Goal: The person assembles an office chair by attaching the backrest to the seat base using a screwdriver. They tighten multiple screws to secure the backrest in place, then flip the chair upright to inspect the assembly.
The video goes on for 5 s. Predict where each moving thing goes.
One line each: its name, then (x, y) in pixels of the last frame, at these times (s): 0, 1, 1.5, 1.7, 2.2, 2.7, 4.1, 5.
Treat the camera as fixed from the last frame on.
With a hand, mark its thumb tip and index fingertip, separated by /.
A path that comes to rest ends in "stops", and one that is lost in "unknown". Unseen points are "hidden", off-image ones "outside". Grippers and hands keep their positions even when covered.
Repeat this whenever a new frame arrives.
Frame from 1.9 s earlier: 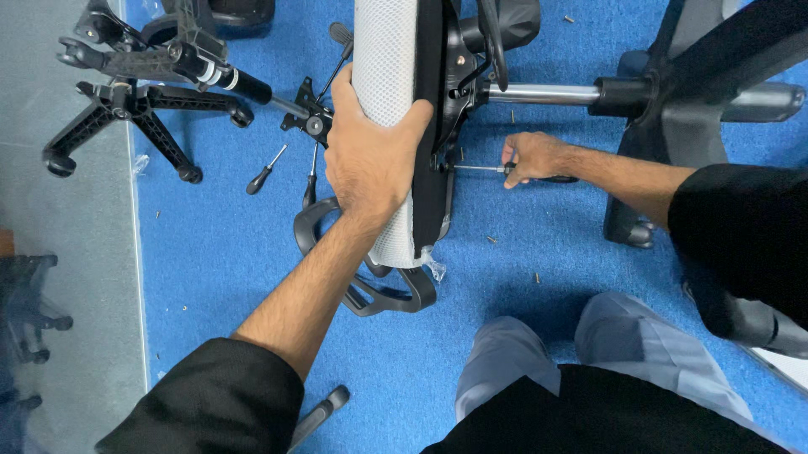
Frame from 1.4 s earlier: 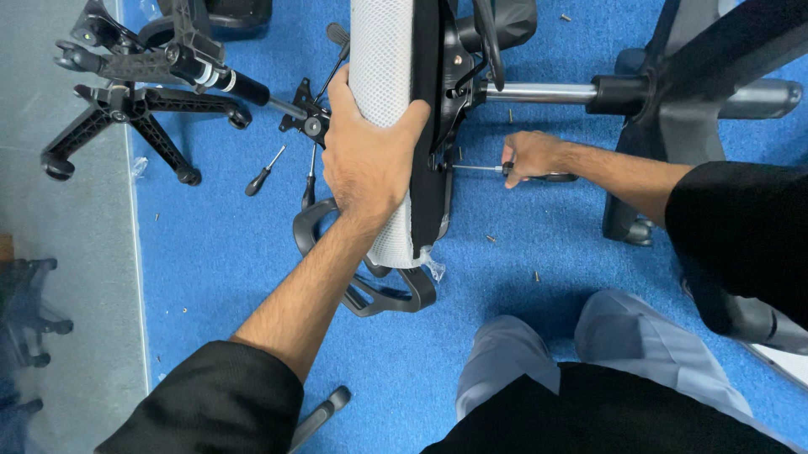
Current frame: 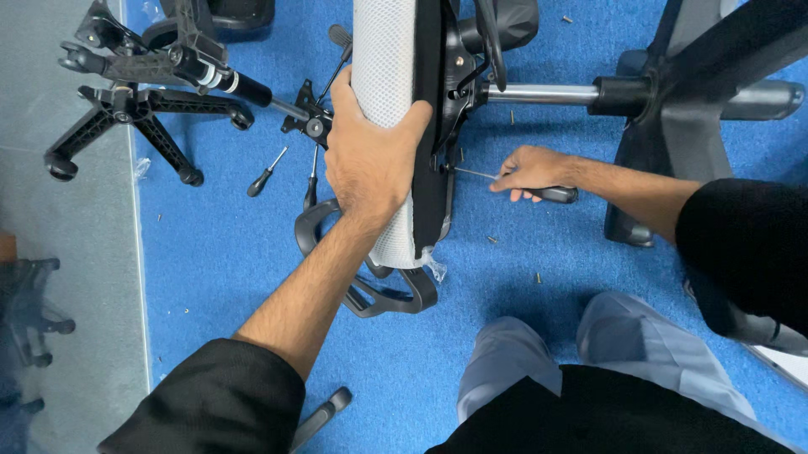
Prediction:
black-handled screwdriver: (515, 184) (486, 179) (478, 181) stops
right hand: (498, 189)/(508, 189) (462, 162)/(466, 170) (456, 171)/(455, 170) (459, 167)/(456, 169) (458, 168)/(458, 167) stops

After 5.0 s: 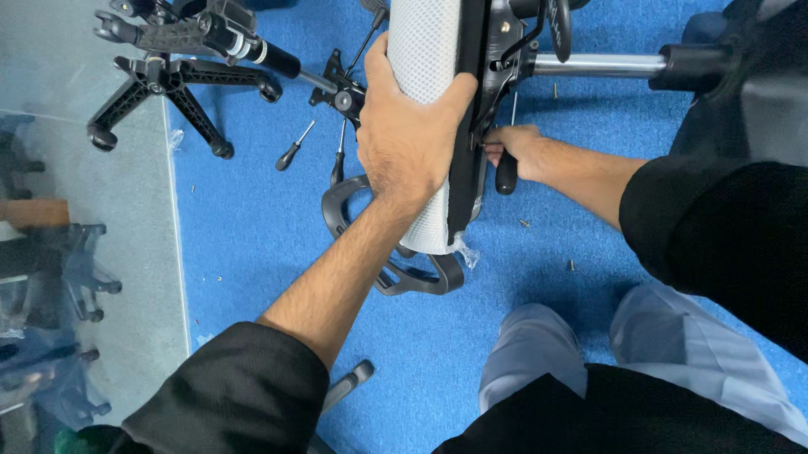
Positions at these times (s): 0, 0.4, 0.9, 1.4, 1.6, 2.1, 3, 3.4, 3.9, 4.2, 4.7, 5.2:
office chair with white mesh seat and black wheeled base: (500, 71) (501, 70) (501, 73) (501, 73) (496, 65) (480, 75) (467, 91) (464, 65) (433, 14) (448, 5) outside outside
black-handled screwdriver: (509, 153) (510, 152) (508, 151) (527, 155) (537, 171) (785, 100) outside outside outside outside outside (765, 178)
left hand: (468, 85)/(385, 34) (469, 84)/(386, 31) (469, 88)/(387, 37) (467, 87)/(386, 32) (464, 78)/(377, 26) (457, 82)/(361, 32) (355, 134)/(421, 134) (459, 250)/(397, 212) (397, 125)/(346, 113) (388, 34)/(333, 25) outside outside
right hand: (486, 140)/(488, 140) (486, 143)/(490, 140) (492, 149)/(496, 131) (510, 150)/(511, 140) (518, 159)/(517, 160) (743, 140)/(764, 107) (727, 209)/outside (749, 220)/(798, 158) outside outside outside (671, 229)/(718, 162)

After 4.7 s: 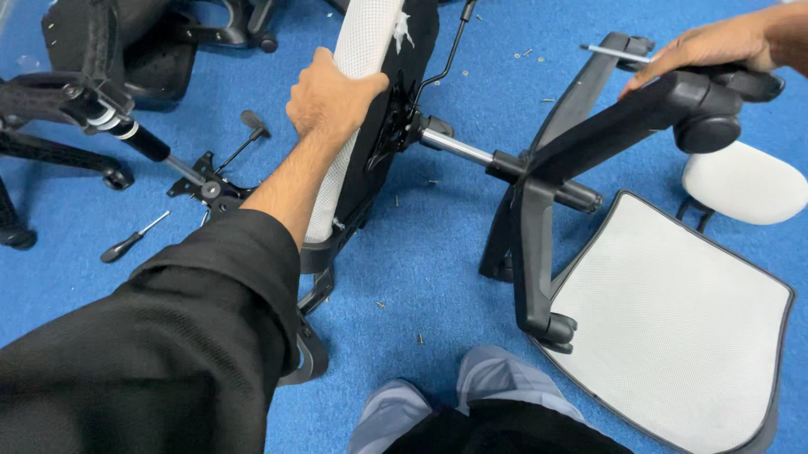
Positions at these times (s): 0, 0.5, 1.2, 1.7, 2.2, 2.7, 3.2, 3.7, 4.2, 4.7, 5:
office chair with white mesh seat and black wheeled base: (401, 131) (402, 128) (404, 133) (395, 133) (380, 143) (384, 138) (385, 145) (382, 158) (382, 160) (399, 171) (400, 161)
black-handled screwdriver: (675, 66) (556, 261) (531, 295) (587, 201) (559, 59) (532, 68) (580, 224) (566, 193) (579, 182) (602, 113) (607, 114)
left hand: (381, 84)/(333, 67) (396, 74)/(342, 35) (347, 256)/(305, 183) (350, 193)/(309, 164) (294, 135)/(268, 138) (350, 235)/(289, 244) (397, 279)/(371, 271) (397, 267)/(359, 263) (386, 280)/(356, 280) (365, 197)/(347, 226) (354, 196)/(332, 225)
right hand: (633, 86)/(631, 95) (517, 290)/(534, 254) (527, 323)/(520, 276) (578, 236)/(572, 208) (558, 103)/(551, 69) (519, 85)/(514, 78) (569, 244)/(551, 218) (561, 212)/(551, 202) (565, 196)/(563, 198) (603, 135)/(596, 135) (576, 127)/(581, 111)

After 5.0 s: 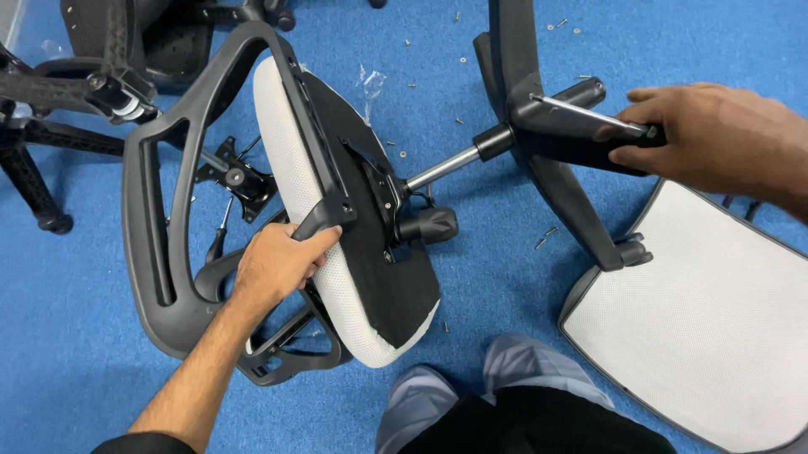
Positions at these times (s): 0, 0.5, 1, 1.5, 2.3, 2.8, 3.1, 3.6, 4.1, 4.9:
black-handled screwdriver: (646, 131) (490, 256) (465, 253) (465, 254) (463, 251) (462, 242) (457, 235) (459, 241) (460, 242) (459, 235)
left hand: (337, 236)/(317, 266) (348, 239)/(324, 273) (351, 237)/(331, 263) (352, 236)/(332, 264) stops
right hand: (604, 147)/(612, 124) (491, 272)/(484, 255) (468, 264)/(464, 258) (467, 265)/(467, 261) (465, 262)/(464, 256) (466, 252)/(472, 245) (463, 245)/(466, 224) (467, 249)/(470, 241) (464, 260)/(472, 247) (461, 249)/(464, 228)

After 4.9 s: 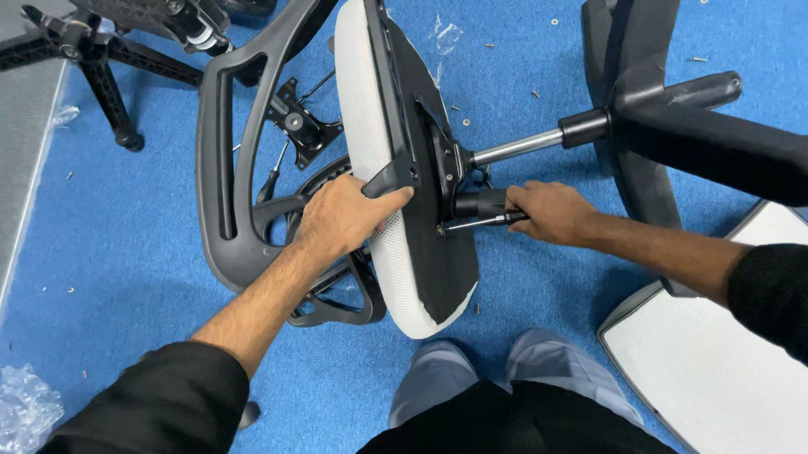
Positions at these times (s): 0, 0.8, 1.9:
right hand: (509, 232)/(516, 212) (512, 249)/(518, 230) (506, 234)/(526, 231)

